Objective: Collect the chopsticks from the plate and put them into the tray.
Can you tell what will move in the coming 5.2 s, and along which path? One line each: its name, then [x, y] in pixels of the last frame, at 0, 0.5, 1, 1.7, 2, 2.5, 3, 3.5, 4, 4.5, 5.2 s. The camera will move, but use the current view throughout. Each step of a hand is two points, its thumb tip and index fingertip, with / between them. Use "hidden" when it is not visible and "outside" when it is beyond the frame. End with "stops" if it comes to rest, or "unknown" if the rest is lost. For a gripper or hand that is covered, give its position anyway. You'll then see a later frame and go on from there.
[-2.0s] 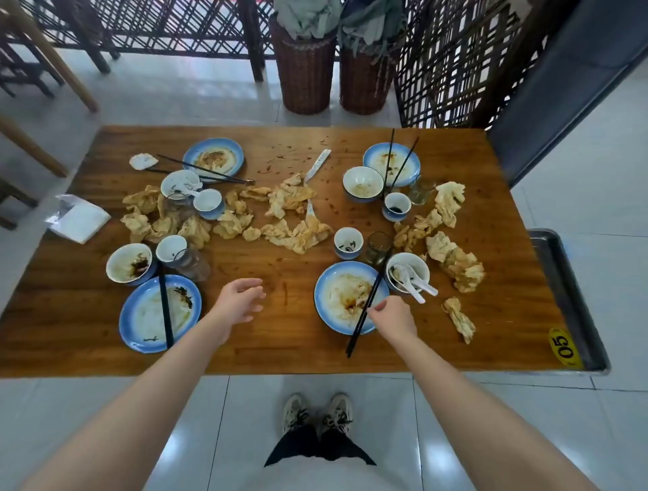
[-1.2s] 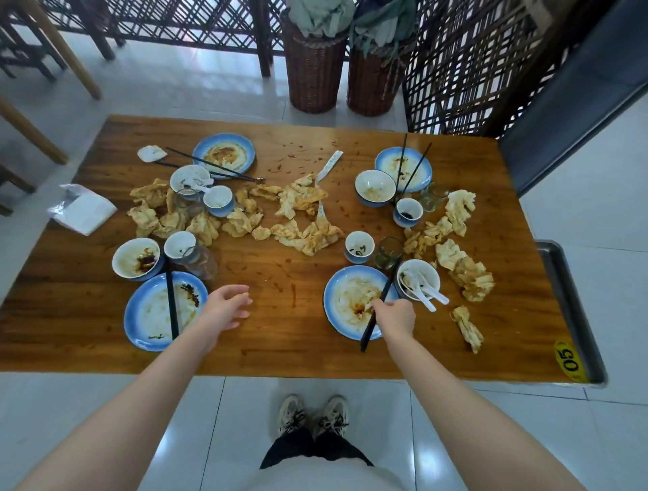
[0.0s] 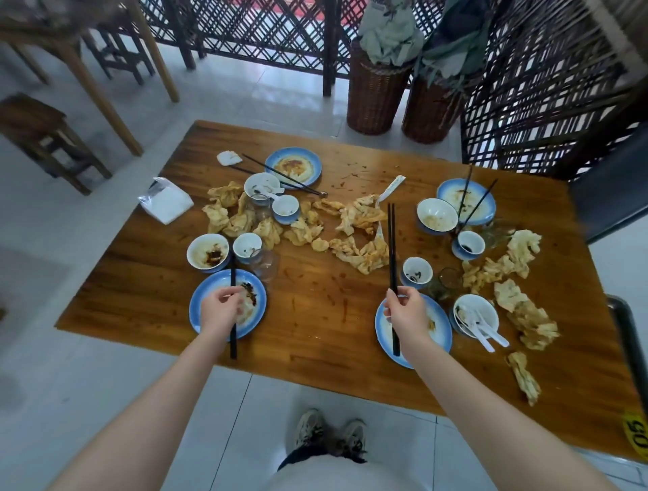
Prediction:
pair of black chopsticks: [393, 278] [377, 274] [372, 271] [365, 276] [378, 272] [394, 242] [381, 224] [384, 230] [391, 232] [396, 237] [400, 240]
pair of black chopsticks: [233, 307] [233, 303] [233, 302] [209, 306] [217, 287] [220, 213] [243, 149] [264, 152] [263, 155] [259, 158] [247, 136]
pair of black chopsticks: [279, 178] [279, 178] [279, 178] [279, 178] [279, 178] [279, 178] [279, 178] [279, 178] [280, 174] [276, 177] [260, 134]
left hand: [235, 295]/[241, 291] [239, 300]/[231, 287] [239, 293]/[234, 287] [216, 296]/[217, 295] [223, 276]/[228, 277] [226, 210]/[239, 210] [239, 157]/[241, 150] [254, 170]/[270, 164] [249, 180]/[272, 167] [262, 179]/[269, 172] [255, 145]/[255, 145]
right hand: [391, 288]/[391, 288] [371, 287]/[371, 285] [365, 287]/[369, 283] [359, 292]/[363, 286] [374, 283]/[373, 284] [389, 249]/[388, 248] [372, 228]/[371, 229] [376, 237]/[379, 238] [383, 241]/[382, 242] [388, 245]/[387, 245] [391, 247]/[390, 248]

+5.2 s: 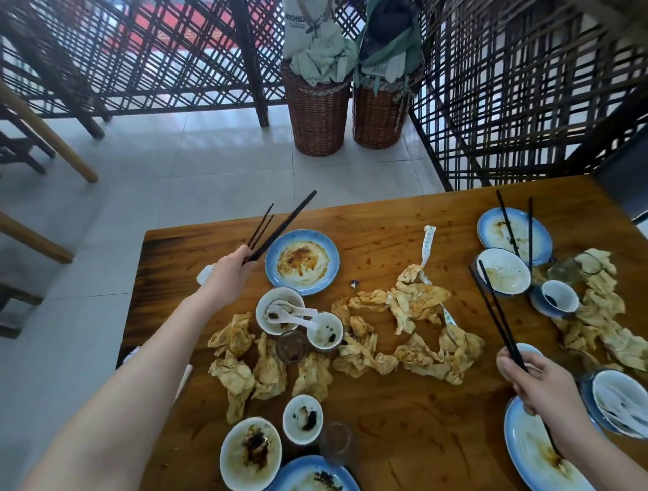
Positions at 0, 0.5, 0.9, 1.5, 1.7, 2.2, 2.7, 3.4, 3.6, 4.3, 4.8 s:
pair of black chopsticks: [511, 346] [571, 374] outside outside outside outside outside [625, 219] [579, 222] [516, 229] [563, 220]
pair of black chopsticks: [243, 258] [294, 284] [420, 370] [507, 424] [493, 410] [456, 362] [509, 349] [531, 323] [525, 330] [478, 365] [496, 364]
pair of black chopsticks: [261, 251] [317, 277] [466, 373] [572, 447] [553, 425] [506, 370] [563, 353] [577, 320] [565, 321] [507, 353] [534, 355]
pair of black chopsticks: [519, 234] [519, 234] [519, 234] [519, 234] [519, 234] [519, 234] [519, 234] [519, 234] [519, 234] [519, 239] [565, 222]
left hand: [253, 260]/[253, 261] [305, 282]/[297, 247] [435, 348]/[434, 338] [522, 389]/[520, 404] [504, 373]/[508, 397] [463, 331]/[468, 352] [508, 319]/[521, 340] [528, 298]/[542, 314] [522, 301]/[532, 314] [470, 338]/[481, 349] [486, 334]/[501, 349]
right hand: [502, 359]/[499, 358] [563, 390]/[556, 391] outside outside outside outside outside [623, 225]/[618, 225] [578, 229]/[572, 224] [522, 237]/[515, 235] [564, 224]/[562, 224]

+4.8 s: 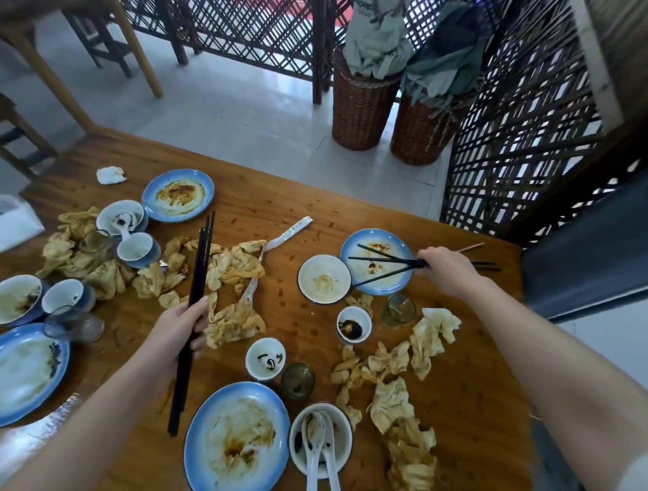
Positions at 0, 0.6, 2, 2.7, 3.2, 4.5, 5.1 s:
pair of black chopsticks: [420, 263] [450, 276] outside outside [576, 485] [587, 489] [587, 489]
pair of black chopsticks: [190, 322] [174, 361] outside outside [566, 471] outside outside
pair of black chopsticks: [194, 319] [176, 363] outside outside [585, 477] outside outside
pair of black chopsticks: [418, 265] [450, 272] outside outside [576, 485] outside outside
left hand: [210, 297]/[209, 314] [201, 323]/[200, 343] [509, 487]/[523, 480] [595, 489]/[598, 481] [558, 466]/[567, 459] outside/[565, 485] outside/[624, 477]
right hand: [418, 267]/[418, 267] [454, 283]/[453, 291] outside outside outside outside outside

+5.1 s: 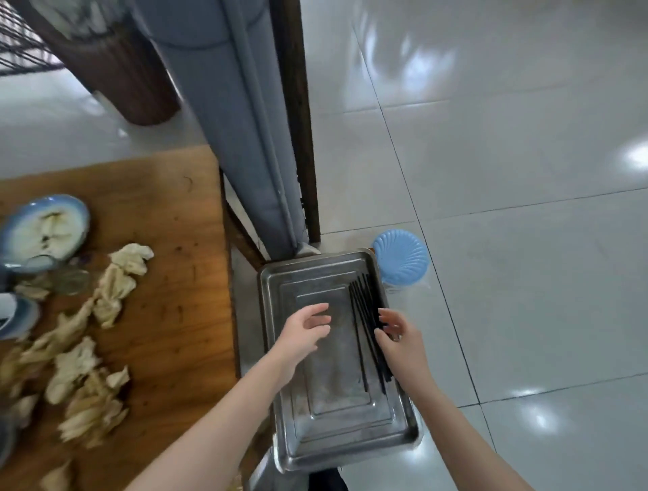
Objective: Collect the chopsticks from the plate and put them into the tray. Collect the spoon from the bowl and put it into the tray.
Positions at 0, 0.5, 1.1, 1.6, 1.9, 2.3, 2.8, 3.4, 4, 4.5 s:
left hand: [327, 328]/[328, 304] [74, 397]/[83, 366] outside outside outside outside outside outside outside outside
right hand: [376, 332]/[375, 313] [211, 385]/[202, 362] outside outside outside outside outside outside outside outside

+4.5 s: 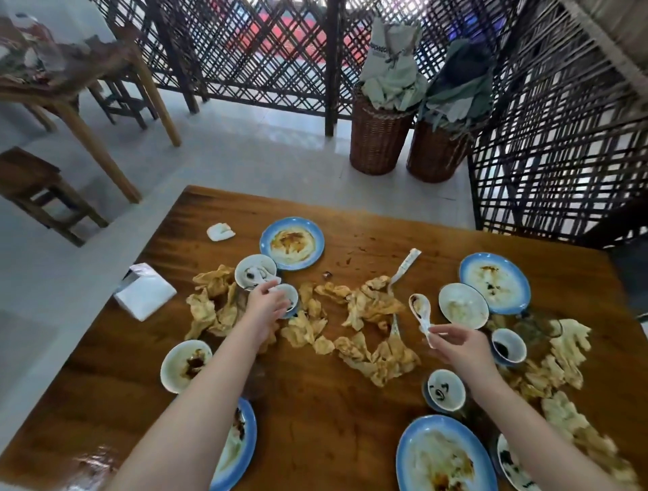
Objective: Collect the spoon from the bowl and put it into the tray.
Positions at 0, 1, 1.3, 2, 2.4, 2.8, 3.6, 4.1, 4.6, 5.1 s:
two white soup spoons: [422, 316] [438, 326] [443, 330] [477, 348] [615, 408] outside outside outside outside outside
two white soup spoons: [261, 277] [264, 274] [266, 270] [342, 285] [454, 350] [583, 396] outside outside outside outside
left hand: [282, 294]/[280, 283] [278, 271]/[276, 272] [286, 279]/[285, 274] [358, 309]/[359, 298] [485, 383]/[482, 370] [627, 449]/[621, 432] outside outside outside outside
right hand: [429, 336]/[426, 331] [444, 347]/[441, 340] [450, 351]/[448, 344] [487, 372]/[485, 366] [634, 444]/[635, 441] outside outside outside outside outside

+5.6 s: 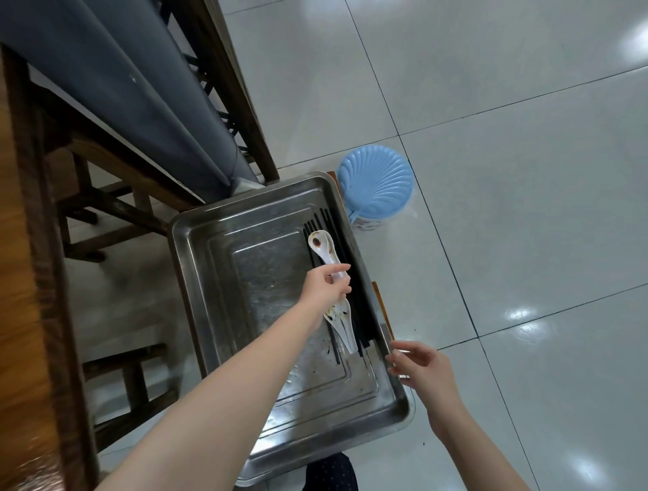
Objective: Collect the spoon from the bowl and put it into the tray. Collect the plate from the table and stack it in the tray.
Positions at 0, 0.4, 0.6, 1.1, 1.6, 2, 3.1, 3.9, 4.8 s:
two white soup spoons: [326, 252] [316, 263] [316, 263] [316, 263] [316, 263] [316, 263] [316, 263] hidden hidden
left hand: [344, 278]/[349, 268] [324, 285]/[329, 271] [294, 298]/[298, 277] outside unknown
right hand: [392, 354]/[389, 347] [387, 351]/[383, 343] [367, 354]/[366, 342] [236, 410]/[234, 381] outside outside outside outside outside

